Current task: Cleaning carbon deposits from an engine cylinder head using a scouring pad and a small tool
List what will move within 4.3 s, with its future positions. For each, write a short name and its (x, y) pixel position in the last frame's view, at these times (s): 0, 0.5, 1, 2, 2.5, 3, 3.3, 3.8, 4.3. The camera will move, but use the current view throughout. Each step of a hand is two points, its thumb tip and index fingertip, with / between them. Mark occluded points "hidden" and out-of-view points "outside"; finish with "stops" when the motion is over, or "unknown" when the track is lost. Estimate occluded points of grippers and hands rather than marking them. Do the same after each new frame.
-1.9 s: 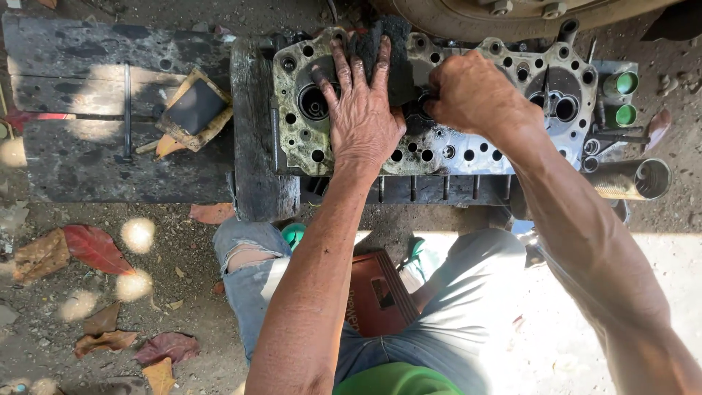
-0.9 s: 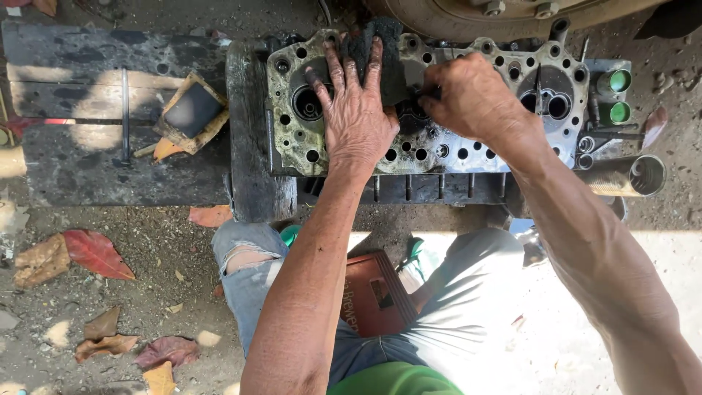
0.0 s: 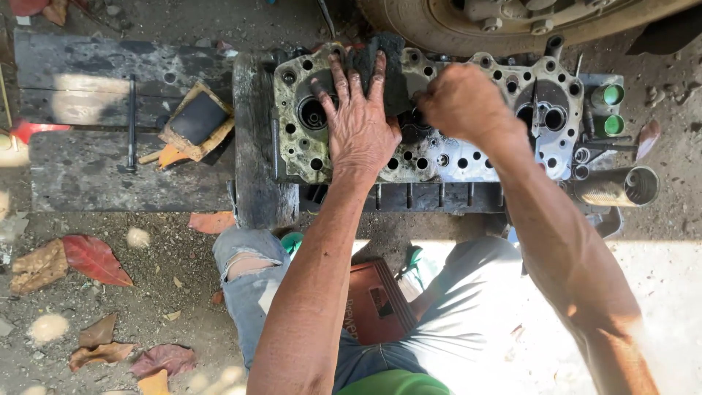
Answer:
small black tool: (421, 103) (422, 105) (466, 93) (428, 115) (423, 114) (422, 119) (431, 112) (433, 113) (443, 128)
right hand: (427, 96)/(441, 111) (429, 99)/(436, 105) (461, 99)/(460, 84) (439, 116)/(436, 113) (447, 116)/(447, 123) (438, 111)/(450, 126) (442, 110)/(451, 120) (451, 115)/(457, 120) (440, 136)/(439, 133)

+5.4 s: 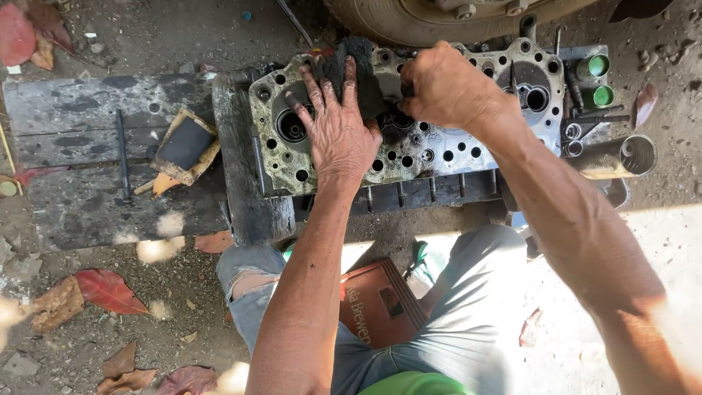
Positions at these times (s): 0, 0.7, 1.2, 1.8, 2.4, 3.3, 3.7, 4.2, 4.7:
dark scouring pad: (358, 75) (358, 75) (358, 75) (356, 71) (364, 87) (383, 104) (387, 103) (385, 101) (326, 103)
small black tool: (406, 92) (407, 98) (410, 96) (445, 73) (454, 89) (455, 94) (458, 97) (460, 98) (454, 88)
left hand: (368, 122)/(347, 58) (371, 121)/(348, 58) (373, 117)/(347, 58) (368, 123)/(350, 57) (366, 127)/(378, 73) (397, 132)/(385, 121) (406, 121)/(387, 101) (402, 132)/(394, 115) (347, 135)/(330, 100)
right hand: (412, 102)/(412, 102) (422, 103)/(424, 105) (415, 102)/(430, 115) (445, 87)/(446, 82) (455, 90)/(465, 100) (450, 100)/(464, 102) (455, 107)/(467, 109) (460, 106)/(473, 105) (452, 96)/(463, 99)

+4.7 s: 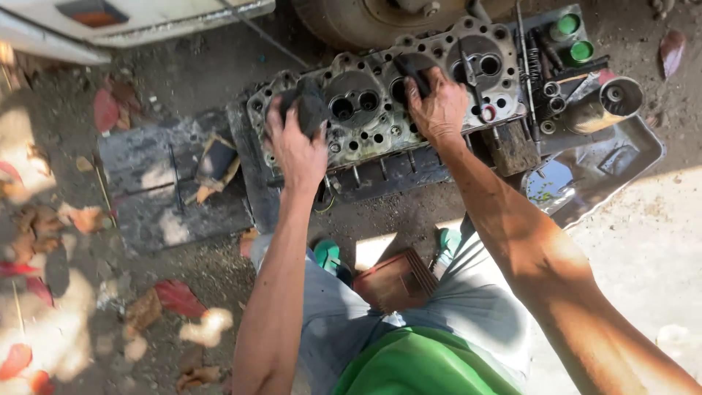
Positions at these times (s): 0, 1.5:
dark scouring pad: (306, 108) (359, 99)
left hand: (325, 128)/(304, 103) (370, 108)/(369, 78)

